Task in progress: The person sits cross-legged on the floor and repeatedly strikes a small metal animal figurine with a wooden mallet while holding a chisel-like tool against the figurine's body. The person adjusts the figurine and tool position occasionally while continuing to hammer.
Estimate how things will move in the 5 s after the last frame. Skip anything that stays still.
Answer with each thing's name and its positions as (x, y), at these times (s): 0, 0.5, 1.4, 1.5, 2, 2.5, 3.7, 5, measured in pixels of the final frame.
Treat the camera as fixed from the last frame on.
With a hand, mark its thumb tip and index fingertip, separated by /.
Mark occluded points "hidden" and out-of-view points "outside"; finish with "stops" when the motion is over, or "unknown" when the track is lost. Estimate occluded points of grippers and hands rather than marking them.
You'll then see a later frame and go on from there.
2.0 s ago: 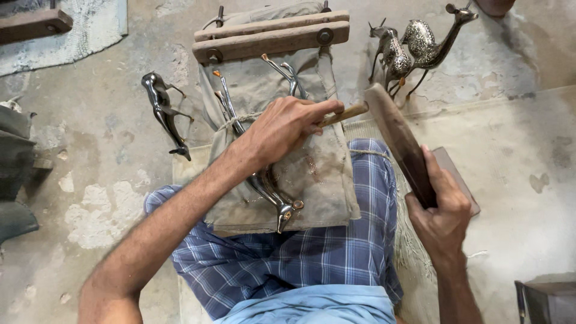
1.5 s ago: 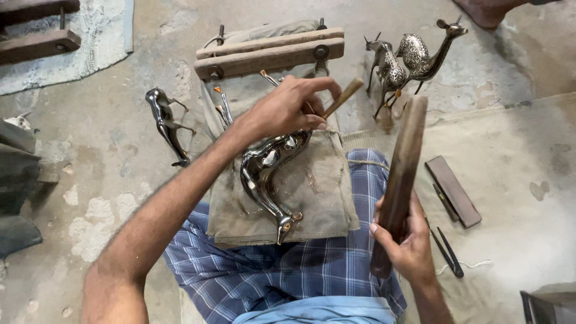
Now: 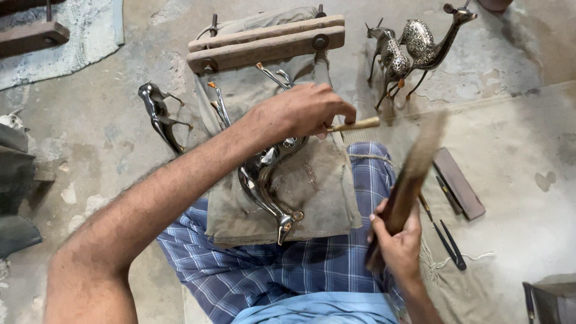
flat wooden mallet: (406, 191) (404, 152) (436, 100) (414, 117) (420, 148) (397, 184) (396, 219) (400, 191)
wooden-handled chisel: (353, 126) (350, 118) (330, 96) (328, 95) (348, 114) (355, 123) (352, 146) (350, 132)
left hand: (329, 129)/(351, 118) (324, 129)/(349, 109) (317, 120)/(324, 89) (317, 121)/(321, 91) (324, 128)/(343, 109) (330, 126)/(351, 114) (333, 131)/(357, 136) (328, 126)/(351, 121)
right hand: (371, 217)/(388, 193) (400, 192)/(421, 150) (431, 154)/(443, 100) (431, 152)/(441, 95) (403, 190)/(426, 151) (376, 219)/(395, 195) (362, 234)/(373, 220) (368, 220)/(386, 205)

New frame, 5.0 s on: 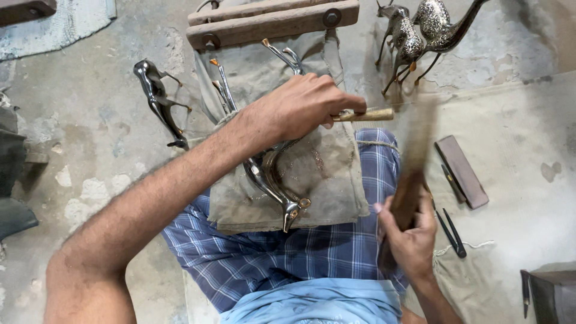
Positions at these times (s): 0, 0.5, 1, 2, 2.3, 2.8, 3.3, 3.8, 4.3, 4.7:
flat wooden mallet: (409, 180) (466, 109) (425, 99) (438, 89) (444, 109) (445, 142) (443, 155) (440, 180) (404, 209) (405, 207)
wooden-handled chisel: (361, 116) (355, 96) (346, 89) (331, 85) (344, 91) (361, 103) (361, 108) (364, 120) (362, 135) (361, 140)
left hand: (338, 110)/(363, 104) (321, 108)/(351, 85) (321, 112)/(338, 79) (318, 111)/(327, 74) (327, 113)/(343, 80) (337, 121)/(362, 94) (334, 114)/(362, 97) (336, 116)/(366, 108) (337, 122)/(364, 121) (338, 123)/(365, 127)
right hand: (375, 209)/(393, 194) (439, 164)/(471, 121) (445, 138)/(470, 84) (461, 126)/(466, 67) (448, 152)/(467, 100) (403, 187)/(431, 157) (395, 194)/(421, 163) (379, 212)/(402, 189) (369, 224)/(388, 205) (363, 225)/(379, 212)

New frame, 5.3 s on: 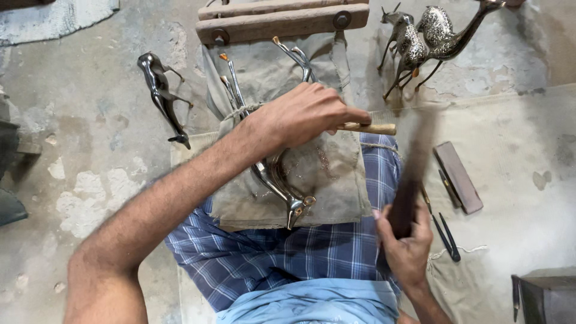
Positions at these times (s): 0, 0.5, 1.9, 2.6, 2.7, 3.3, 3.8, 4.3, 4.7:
flat wooden mallet: (409, 184) (473, 135) (426, 79) (445, 141) (432, 147) (413, 165) (400, 196) (396, 223) (380, 223)
wooden-handled chisel: (364, 128) (356, 108) (315, 101) (358, 108) (359, 110) (364, 120) (366, 132) (362, 147) (360, 151)
left hand: (340, 120)/(370, 114) (324, 120)/(356, 95) (318, 122)/(312, 89) (334, 125)/(355, 98) (334, 123)/(360, 100) (335, 119)/(367, 108) (339, 123)/(372, 119) (344, 131)/(367, 135) (342, 131)/(367, 141)
right hand: (375, 214)/(395, 202) (432, 185)/(467, 152) (463, 128)/(457, 76) (425, 176)/(450, 148) (412, 186)/(434, 164) (400, 204)/(422, 181) (372, 227)/(397, 208) (364, 240)/(376, 227) (357, 245)/(371, 234)

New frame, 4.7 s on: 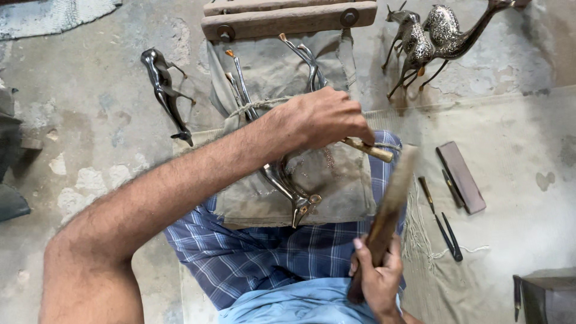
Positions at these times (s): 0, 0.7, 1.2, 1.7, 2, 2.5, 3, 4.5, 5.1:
flat wooden mallet: (384, 221) (433, 198) (439, 183) (429, 123) (441, 96) (421, 96) (432, 113) (408, 192) (406, 125)
wooden-handled chisel: (366, 148) (367, 137) (367, 125) (354, 104) (338, 98) (324, 103) (333, 100) (370, 128) (301, 98)
left hand: (348, 128)/(373, 139) (339, 127)/(378, 123) (337, 119)/(370, 110) (326, 121)/(351, 89) (326, 120)/(336, 82) (319, 121)/(317, 88) (328, 120)/(332, 85) (342, 121)/(371, 112) (312, 116)/(295, 86)
right hand: (361, 244)/(375, 232) (386, 225)/(406, 209) (389, 211)/(410, 199) (452, 162)/(474, 123) (470, 139)/(486, 90) (469, 128)/(469, 81) (472, 150)/(468, 100) (388, 224)/(402, 205) (421, 159)/(427, 119)

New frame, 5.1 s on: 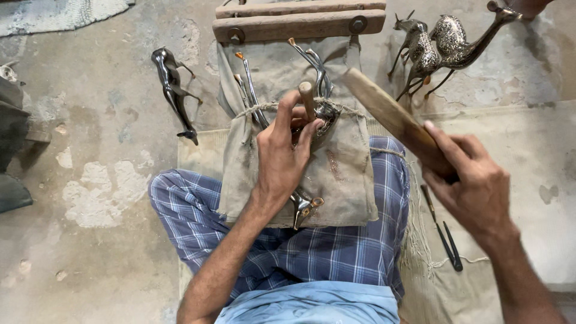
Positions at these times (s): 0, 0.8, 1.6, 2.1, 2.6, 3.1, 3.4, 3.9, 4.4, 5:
flat wooden mallet: (409, 133) (400, 83) (432, 138) (422, 160) (435, 148) (439, 101) (435, 87) (438, 84) (436, 115) (403, 62)
wooden-handled chisel: (309, 103) (305, 108) (358, 123) (367, 129) (363, 108) (339, 98) (327, 100) (319, 104) (304, 98) (308, 96)
left hand: (319, 121)/(303, 92) (316, 124)/(300, 95) (335, 140)/(359, 113) (339, 130)/(367, 117) (332, 120)/(360, 101) (320, 122)/(333, 87) (316, 125)/(319, 88) (315, 128)/(312, 94) (314, 122)/(300, 87) (314, 120)/(305, 87)
right hand: (424, 168)/(431, 129) (461, 104)/(431, 55) (436, 162)/(438, 119) (419, 183)/(447, 153) (426, 171)/(449, 144) (454, 131)/(462, 83) (459, 120)/(458, 83) (464, 120)/(453, 76) (452, 120)/(422, 91) (458, 84)/(427, 25)

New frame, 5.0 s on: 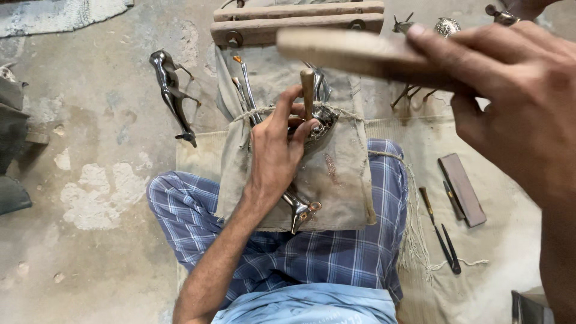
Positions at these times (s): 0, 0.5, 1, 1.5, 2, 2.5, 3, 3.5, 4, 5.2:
flat wooden mallet: (405, 63) (420, 74) (437, 108) (405, 162) (452, 149) (430, 149) (440, 105) (432, 87) (439, 112) (442, 116)
wooden-handled chisel: (308, 95) (316, 95) (338, 98) (360, 119) (368, 124) (362, 117) (343, 98) (328, 98) (318, 91) (343, 95)
left hand: (314, 120)/(305, 87) (318, 123)/(310, 84) (323, 125)/(336, 88) (333, 134)/(362, 106) (341, 124)/(368, 111) (328, 125)/(354, 110) (321, 122)/(336, 90) (317, 125)/(320, 87) (318, 118)/(315, 80) (326, 122)/(340, 89)
right hand: (460, 86)/(430, 25) (462, 106)/(443, 46) (458, 142)/(455, 92) (411, 183)/(411, 140) (416, 180)/(448, 149) (414, 177)/(440, 143) (445, 141)/(459, 95) (455, 123)/(451, 69) (454, 133)/(432, 89) (450, 139)/(456, 88)

